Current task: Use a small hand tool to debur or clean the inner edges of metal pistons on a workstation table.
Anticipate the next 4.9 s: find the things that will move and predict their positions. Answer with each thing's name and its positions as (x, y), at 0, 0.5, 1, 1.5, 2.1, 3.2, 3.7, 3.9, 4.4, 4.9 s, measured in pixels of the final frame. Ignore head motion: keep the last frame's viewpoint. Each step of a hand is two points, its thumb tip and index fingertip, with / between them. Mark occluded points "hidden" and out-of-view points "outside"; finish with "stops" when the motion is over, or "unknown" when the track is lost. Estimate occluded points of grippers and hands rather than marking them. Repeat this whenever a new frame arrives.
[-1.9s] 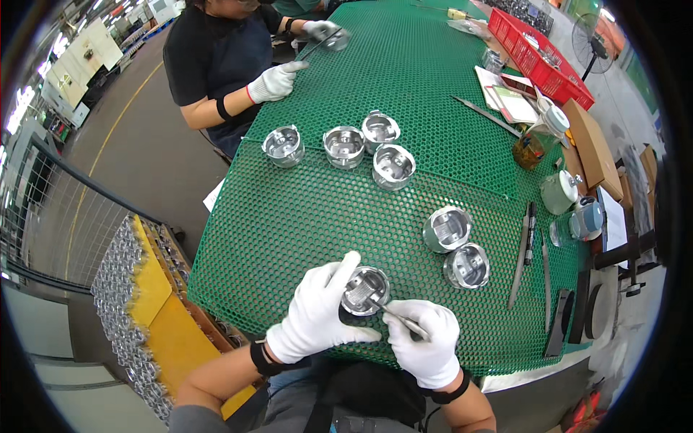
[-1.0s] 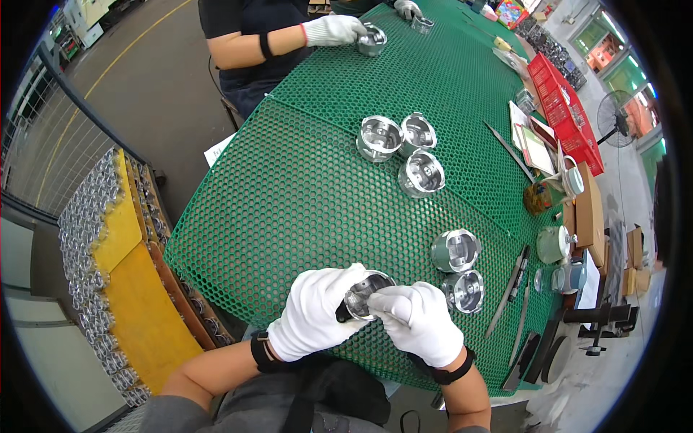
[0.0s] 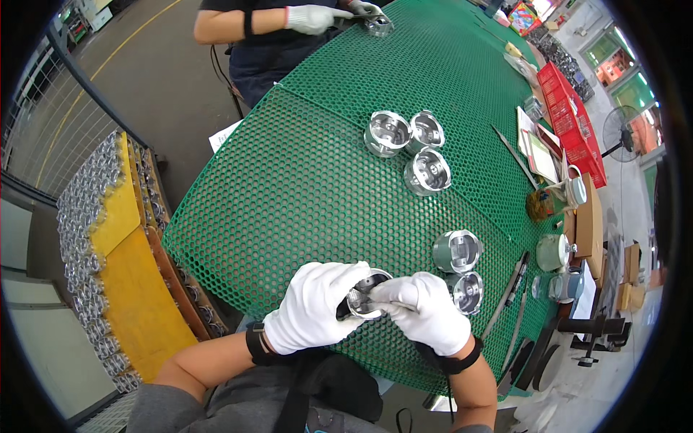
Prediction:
slim metal deburring tool: (394, 304) (396, 303) (401, 307) (401, 311) (393, 296) (404, 354) (386, 322) (365, 312) (375, 310) (369, 307)
silver metal piston: (368, 293) (370, 301) (370, 301) (371, 301) (370, 300) (318, 100) stops
silver metal piston: (387, 133) (387, 133) (387, 133) (387, 133) (387, 133) (377, 147) (347, 281) (347, 290) stops
left hand: (368, 313)/(367, 267) (353, 320)/(375, 274) (355, 321)/(375, 274) (359, 319)/(376, 272) (358, 320)/(376, 271) (374, 166)/(375, 139) (351, 299)/(327, 240) (345, 309)/(336, 255) stops
right hand: (380, 304)/(380, 296) (380, 312)/(379, 302) (388, 309)/(388, 302) (387, 309)/(383, 304) (380, 301)/(384, 299) (399, 354)/(407, 346) (371, 320)/(374, 306) (358, 308)/(352, 296) (363, 305)/(358, 294) (355, 306)/(351, 293)

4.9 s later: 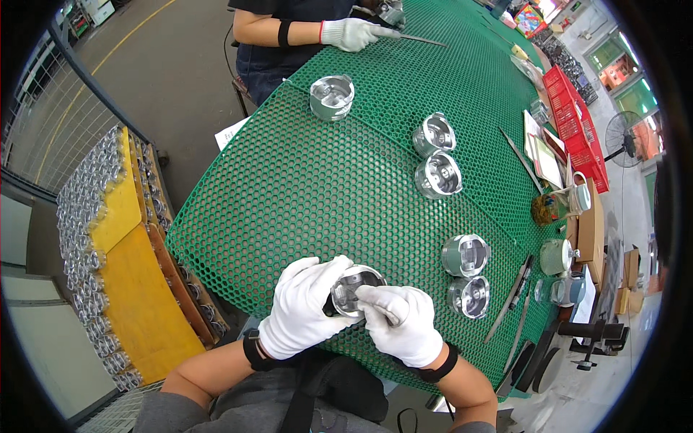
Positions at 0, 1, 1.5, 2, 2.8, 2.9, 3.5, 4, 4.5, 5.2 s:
slim metal deburring tool: (379, 310) (385, 308) (384, 309) (398, 295) (375, 305) (375, 301) (375, 308) (385, 311) (373, 313) (373, 300)
left hand: (358, 309)/(350, 257) (361, 313)/(360, 261) (362, 320)/(371, 269) (344, 310)/(362, 260) (346, 311)/(366, 265) (346, 311)/(367, 265) (341, 310)/(362, 262) (340, 310)/(363, 263) (340, 312)/(362, 263) (337, 306)/(360, 264)
right hand: (364, 308)/(362, 296) (368, 308)/(366, 301) (368, 308)/(367, 295) (378, 302)/(376, 295) (364, 302)/(358, 290) (365, 298)/(362, 285) (373, 315)/(359, 305) (371, 311)/(367, 300) (366, 304)/(363, 296) (360, 302)/(370, 295)

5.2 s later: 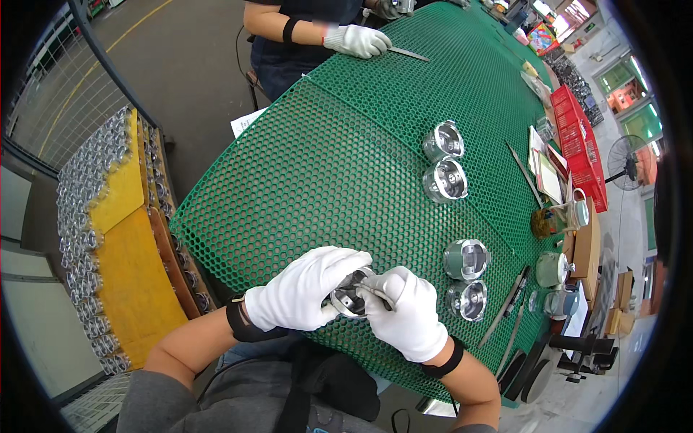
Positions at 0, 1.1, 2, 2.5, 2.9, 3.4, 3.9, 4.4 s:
slim metal deburring tool: (375, 293) (411, 347) (431, 356) (383, 315) (383, 312) (388, 309) (393, 306) (398, 305)
silver metal piston: (352, 293) (377, 78) (397, 83) stops
silver metal piston: (445, 181) (445, 181) (376, 286) (369, 292) (369, 289) (367, 289) (369, 288) (363, 295)
left hand: (338, 299)/(365, 257) (382, 89)/(384, 64) (360, 321)/(386, 268) (359, 308)/(361, 256) (358, 309)/(363, 254) (360, 310)/(360, 250) (368, 314)/(363, 253) (357, 316)/(372, 261)
right hand: (361, 296)/(372, 288) (402, 349)/(413, 337) (430, 349)/(435, 334) (373, 311)/(379, 303) (368, 305)/(373, 294) (366, 308)/(371, 299) (374, 307)/(377, 295) (379, 306)/(381, 301)

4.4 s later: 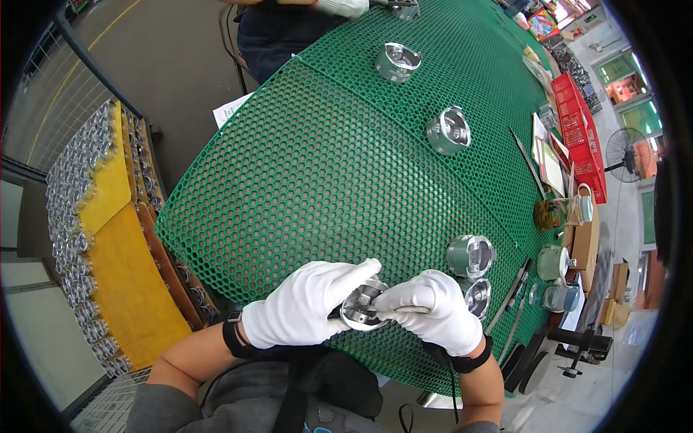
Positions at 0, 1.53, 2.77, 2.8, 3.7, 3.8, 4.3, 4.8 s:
slim metal deburring tool: (402, 310) (402, 317) (447, 331) (452, 335) (420, 343) (421, 344) (391, 332) (382, 327)
silver metal piston: (365, 303) (367, 303) (363, 301) (359, 294) (390, 59) stops
silver metal piston: (448, 131) (448, 131) (448, 131) (448, 131) (426, 158) (409, 203) (360, 298) (363, 303)
left hand: (358, 320)/(374, 263) (358, 317)/(377, 265) (348, 312)/(366, 256) (344, 311)/(361, 253) (407, 182)/(418, 151) (395, 228)/(394, 188) (352, 318)/(364, 251) (351, 318)/(364, 270)
right hand: (382, 311)/(383, 306) (379, 312)/(394, 310) (427, 330)/(441, 325) (439, 333)/(452, 330) (410, 341)/(420, 329) (415, 342)/(424, 327) (373, 327)/(381, 317) (366, 317)/(371, 309)

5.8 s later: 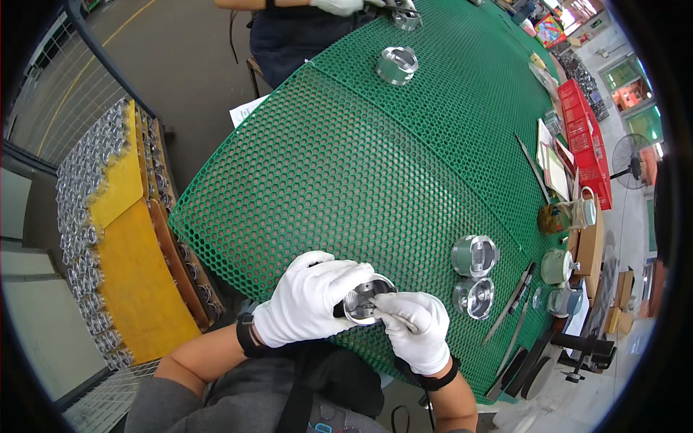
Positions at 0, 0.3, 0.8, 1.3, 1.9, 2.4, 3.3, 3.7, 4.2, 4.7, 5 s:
slim metal deburring tool: (395, 318) (391, 318) (404, 304) (396, 307) (399, 307) (495, 349) (432, 350) (423, 344) (432, 344) (388, 326) (393, 319)
silver metal piston: (368, 299) (368, 300) (367, 300) (368, 303) (369, 304) (376, 306) (423, 198) (432, 116) stops
silver metal piston: (474, 255) (474, 255) (474, 255) (474, 255) (474, 255) (474, 255) (474, 255) (474, 255) (377, 295) (382, 299) (385, 300)
left hand: (369, 319)/(370, 274) (369, 319)/(370, 274) (366, 318)/(370, 269) (366, 318)/(374, 266) (360, 317)/(374, 271) (360, 326)/(373, 273) (397, 214)/(426, 187) (426, 251)/(489, 197) (347, 312)/(401, 270) (355, 314)/(374, 264) (359, 316)/(377, 267)
right hand: (377, 314)/(383, 304) (376, 313)/(379, 305) (385, 311)/(386, 303) (382, 305)/(377, 296) (381, 308)/(379, 296) (486, 353)/(498, 343) (417, 347)/(430, 343) (412, 344)/(422, 340) (427, 345)/(435, 340) (373, 317)/(384, 311) (383, 312)/(394, 308)

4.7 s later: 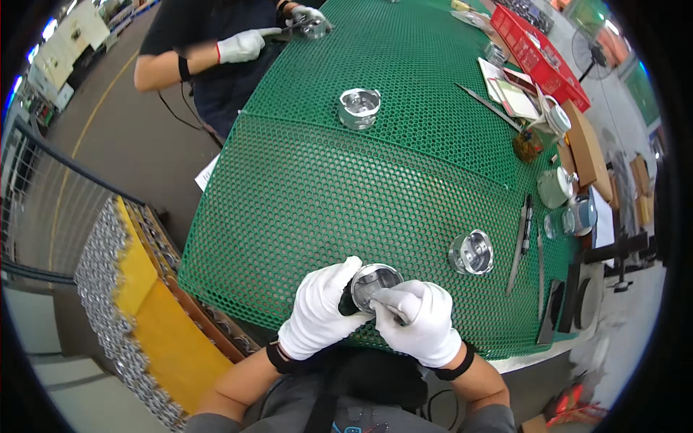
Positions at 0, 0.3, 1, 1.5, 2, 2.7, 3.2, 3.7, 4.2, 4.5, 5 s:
slim metal deburring tool: (391, 311) (393, 303) (403, 302) (402, 299) (418, 290) (418, 289) (404, 302) (401, 304) (414, 303) (404, 295) (409, 296)
left hand: (365, 310)/(355, 259) (369, 311)/(360, 261) (375, 309)/(360, 261) (377, 311)/(365, 262) (370, 312)/(377, 269) (385, 312)/(380, 269) stops
right hand: (376, 307)/(380, 298) (384, 299)/(388, 292) (382, 302)/(390, 294) (383, 305)/(385, 292) (400, 299)/(400, 292) (397, 298)/(406, 284) (415, 307)/(398, 301) (402, 301)/(396, 297) (402, 304)/(404, 298) (400, 300)/(395, 293) (402, 300)/(400, 287)

